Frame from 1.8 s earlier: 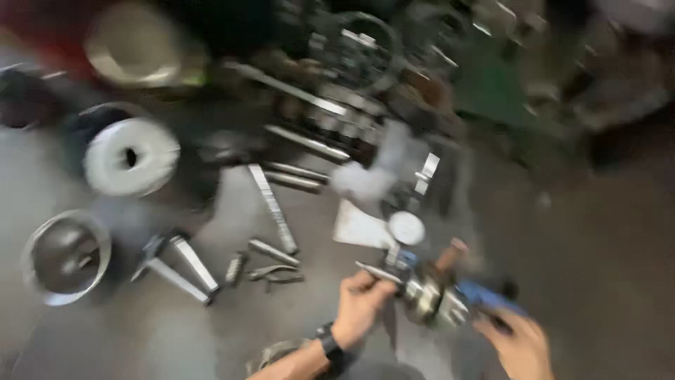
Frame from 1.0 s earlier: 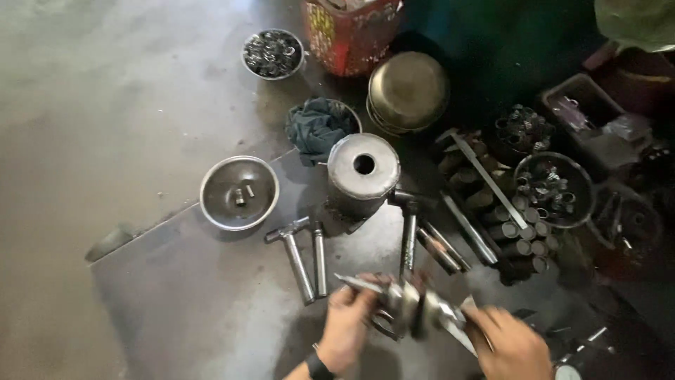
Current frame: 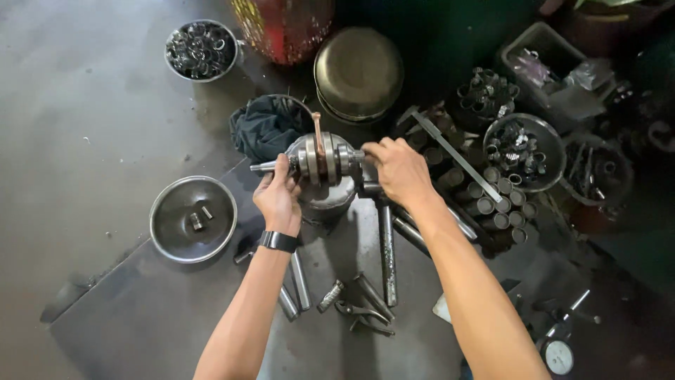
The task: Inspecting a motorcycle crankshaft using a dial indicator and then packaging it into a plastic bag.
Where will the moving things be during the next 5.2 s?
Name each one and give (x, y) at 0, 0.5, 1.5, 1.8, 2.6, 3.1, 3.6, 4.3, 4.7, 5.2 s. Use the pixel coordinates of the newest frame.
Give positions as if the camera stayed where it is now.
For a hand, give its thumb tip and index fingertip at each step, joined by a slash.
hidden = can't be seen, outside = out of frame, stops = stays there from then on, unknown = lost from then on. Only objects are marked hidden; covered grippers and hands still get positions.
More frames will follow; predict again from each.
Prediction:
steel crankshaft with copper connecting rod: (322, 159) (324, 157) (324, 157) (324, 157) (324, 157) (324, 157) (332, 168) outside outside outside
short shiny steel punch: (330, 296) (330, 296) (301, 136) (315, 142) (315, 193) (340, 292) stops
dark steel rod with flared end: (373, 296) (373, 296) (409, 220) (375, 149) (400, 205) (360, 285) stops
left hand: (281, 157)/(285, 166) (285, 220)/(290, 217) (315, 151)/(310, 128) (318, 153)/(316, 128) (325, 197)/(322, 178) (279, 211)/(279, 199) (278, 170)/(285, 174) outside/(575, 376) outside outside/(495, 376)
right hand: (370, 159)/(365, 149) (401, 239)/(402, 225) (397, 242)/(400, 252) (379, 177)/(375, 177) (386, 225)/(392, 219) (383, 220)/(392, 206) (372, 167)/(364, 156) outside outside outside

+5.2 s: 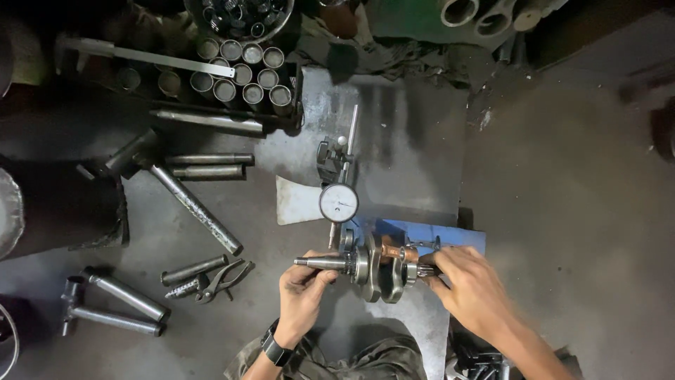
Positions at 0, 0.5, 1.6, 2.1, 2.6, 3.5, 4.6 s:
left hand: (334, 272)/(339, 261) (334, 266)/(337, 260) (360, 285)/(344, 240) (361, 289)/(342, 242) (361, 288)/(343, 243) (360, 290)/(341, 243) (349, 292)/(333, 251)
right hand: (428, 279)/(435, 266) (423, 278)/(426, 260) (429, 284)/(428, 265) (435, 274)/(428, 278) (432, 284)/(428, 260) (435, 274)/(429, 259) (421, 280)/(422, 265)

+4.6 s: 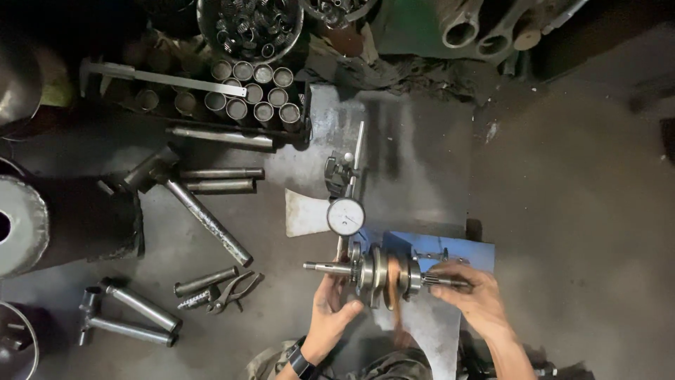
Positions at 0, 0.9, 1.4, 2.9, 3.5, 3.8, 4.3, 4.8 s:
steel crankshaft with copper connecting rod: (387, 277) (380, 266) (377, 262) (401, 276) (398, 266) (400, 267) (402, 271) (403, 273)
left hand: (361, 303)/(344, 261) (322, 304)/(313, 267) (294, 298)/(286, 270) (348, 277)/(354, 272) (348, 270)/(354, 272) (350, 268)/(354, 266) (376, 285)/(356, 243) (375, 284)/(358, 243)
right hand: (434, 291)/(434, 276) (463, 263)/(468, 243) (383, 282)/(388, 263) (445, 295)/(446, 273) (441, 283)/(443, 264) (446, 284)/(450, 253) (459, 279)/(455, 282) (467, 272)/(460, 281)

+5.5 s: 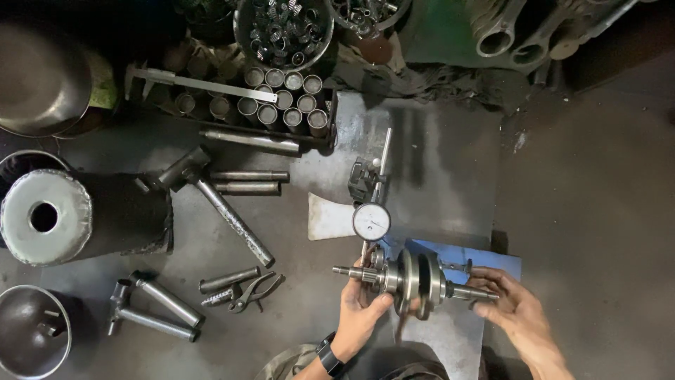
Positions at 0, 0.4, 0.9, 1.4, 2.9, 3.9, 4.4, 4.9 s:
steel crankshaft with copper connecting rod: (416, 283) (414, 282) (414, 279) (414, 272) (419, 265) (409, 274) (411, 379) outside
left hand: (391, 296)/(373, 253) (390, 298)/(369, 253) (387, 298)/(369, 254) (318, 260)/(323, 246) (356, 282)/(360, 279) (369, 291)/(367, 274) outside/(370, 302) (238, 374)/outside
right hand: (475, 305)/(477, 275) (477, 300)/(473, 293) (485, 285)/(474, 289) (488, 278)/(475, 272) (507, 268)/(496, 263) (434, 270)/(440, 244) (461, 373)/(460, 350) (449, 352)/(421, 336)

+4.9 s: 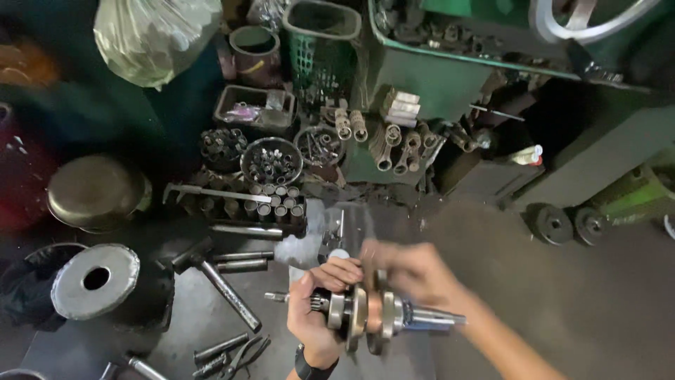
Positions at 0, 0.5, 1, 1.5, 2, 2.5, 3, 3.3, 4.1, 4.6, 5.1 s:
steel crankshaft with copper connecting rod: (365, 313) (360, 302) (369, 312) (360, 318) (345, 312) (345, 285) (253, 290) (228, 303) (254, 289) (372, 288) (372, 292)
small hollow steel piston pin: outside outside outside outside outside outside outside outside (186, 346) (281, 311) (319, 292)
left hand: (304, 278)/(334, 292) (297, 273)/(331, 288) (303, 278)/(332, 291) (296, 286)/(324, 298) (283, 276)/(314, 290) (287, 268)/(318, 271) (201, 292)/(219, 269) (33, 344)/(19, 344) outside (284, 313)/(284, 299) (326, 299)/(323, 281)
right hand: (395, 279)/(381, 273) (414, 257)/(387, 241) (413, 269)/(406, 275) (414, 256)/(397, 248) (392, 268)/(377, 249) (400, 318)/(417, 301) (284, 280)/(281, 274) (240, 298)/(247, 291) (268, 298)/(280, 291) (380, 287)/(389, 284) (382, 291)/(391, 288)

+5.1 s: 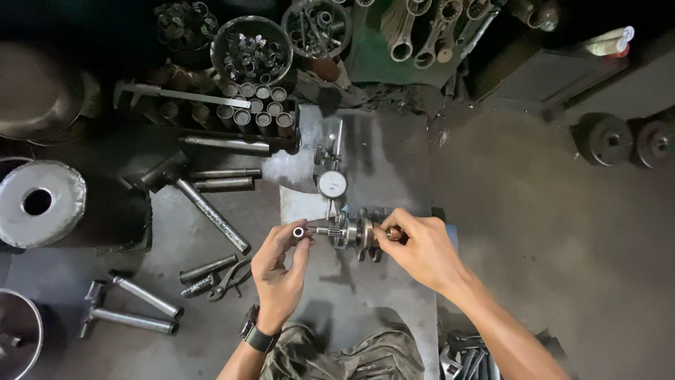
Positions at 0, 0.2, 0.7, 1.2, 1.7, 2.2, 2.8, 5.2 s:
steel crankshaft with copper connecting rod: (365, 234) (365, 232) (378, 232) (378, 236) (376, 236) (373, 236) (369, 236) hidden
small hollow steel piston pin: (298, 232) (310, 227) (367, 233) (383, 220) (397, 209) (387, 211) (376, 214) hidden
left hand: (306, 242)/(303, 220) (313, 241)/(304, 213) (375, 240)/(374, 204) (372, 225)/(375, 212) (367, 218)/(374, 207) (366, 218)/(370, 206) (364, 221)/(368, 212) (318, 179)/(324, 149)
right hand: (377, 234)/(390, 230) (376, 232)/(387, 228) (384, 228)/(391, 213) (366, 197)/(374, 196) (406, 211)/(403, 202) (394, 216)/(392, 209) (381, 217)/(378, 209) unknown

